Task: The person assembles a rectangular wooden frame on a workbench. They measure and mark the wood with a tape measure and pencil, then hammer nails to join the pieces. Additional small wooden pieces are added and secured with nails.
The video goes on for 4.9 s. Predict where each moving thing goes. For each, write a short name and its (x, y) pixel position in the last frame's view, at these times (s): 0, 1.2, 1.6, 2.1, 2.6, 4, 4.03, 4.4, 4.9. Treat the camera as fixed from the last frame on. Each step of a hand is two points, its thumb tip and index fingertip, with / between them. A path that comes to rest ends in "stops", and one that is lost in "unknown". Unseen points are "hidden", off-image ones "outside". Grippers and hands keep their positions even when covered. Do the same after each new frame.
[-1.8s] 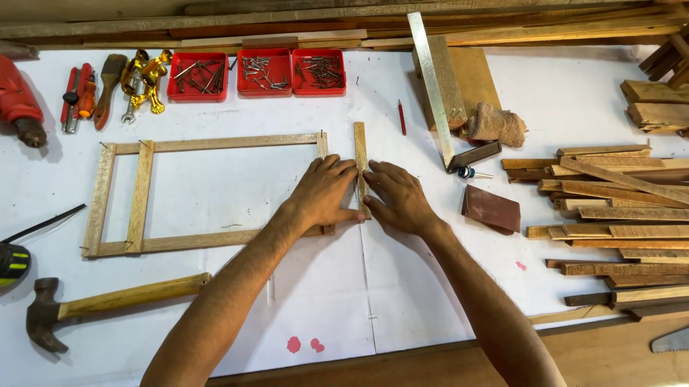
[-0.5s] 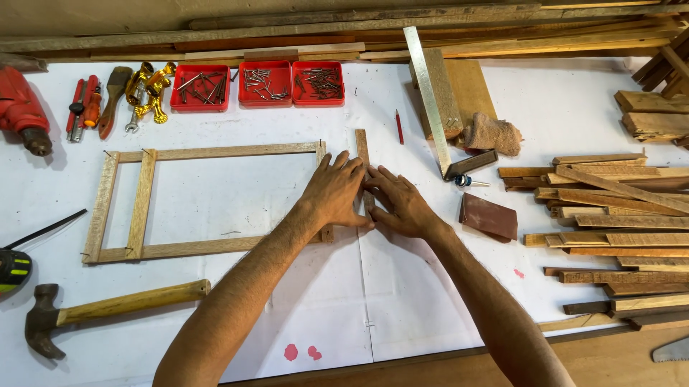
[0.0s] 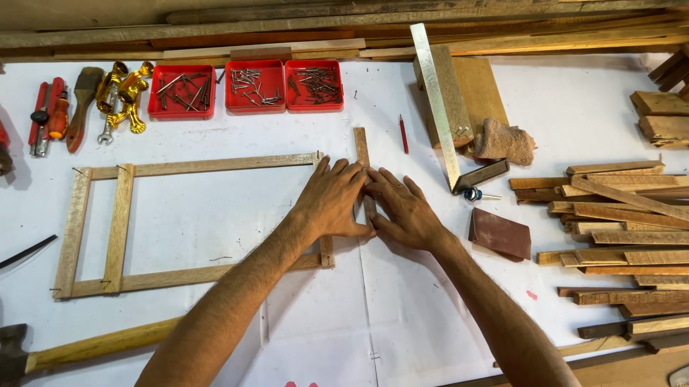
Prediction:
folded brown sandpaper: (500, 233) (490, 244) (491, 242) (474, 276) (363, 317) (370, 191) stops
left hand: (368, 240)/(358, 170) (475, 259)/(474, 230) (465, 259)/(469, 237) (460, 281)/(433, 234) (335, 337)/(337, 316) (355, 196)/(344, 172) (355, 197)/(345, 171) (358, 224)/(351, 201) (350, 206)/(355, 186)
right hand: (372, 215)/(368, 185) (489, 261)/(507, 231) (490, 264)/(515, 231) (484, 286)/(497, 271) (396, 310)/(377, 283) (378, 214)/(372, 192) (378, 213)/(372, 192) (376, 211)/(370, 191) (380, 207)/(366, 192)

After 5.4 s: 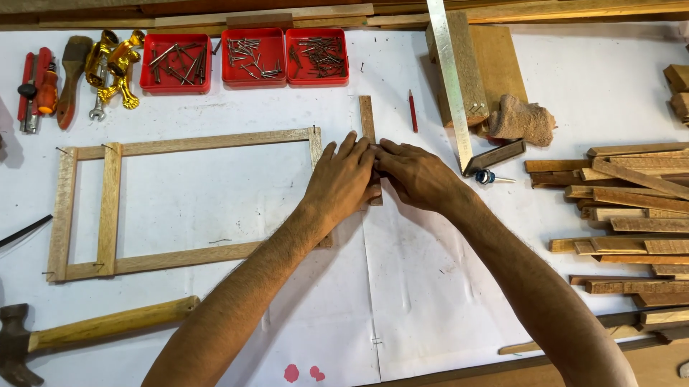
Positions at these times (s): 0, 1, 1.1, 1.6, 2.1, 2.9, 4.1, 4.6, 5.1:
folded brown sandpaper: (378, 167) (376, 178) (374, 179) (372, 158) (371, 132) (368, 117) (374, 148) (373, 129) (377, 149)
left hand: (379, 197)/(367, 157) (374, 197)/(359, 160) (374, 196)/(360, 156) (370, 176)/(359, 137) (354, 149)/(358, 125) (358, 142)/(356, 112) (357, 172)/(364, 145) (358, 148)/(363, 125) (364, 176)/(368, 150)
right hand: (387, 175)/(376, 155) (381, 192)/(373, 163) (380, 194)/(372, 172) (376, 172)/(370, 144) (379, 143)/(371, 125) (376, 134)/(368, 119) (386, 166)/(377, 154) (396, 140)/(373, 130) (395, 166)/(377, 151)

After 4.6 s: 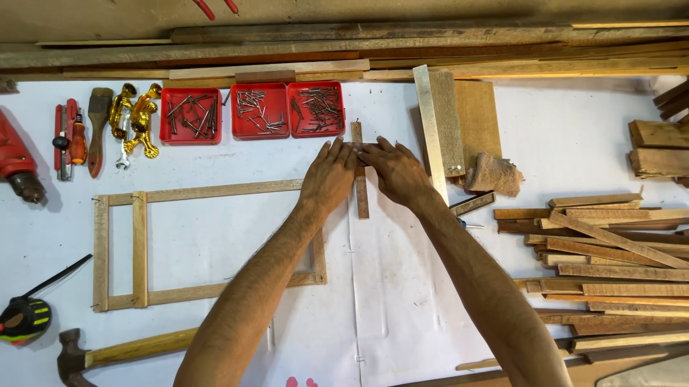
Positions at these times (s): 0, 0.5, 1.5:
folded brown sandpaper: (361, 154) (363, 172) (364, 199)
left hand: (346, 169)/(351, 147) (350, 195)/(354, 172) (352, 222)/(356, 199)
right hand: (380, 166)/(360, 155) (378, 189)/(363, 175) (376, 214)/(361, 200)

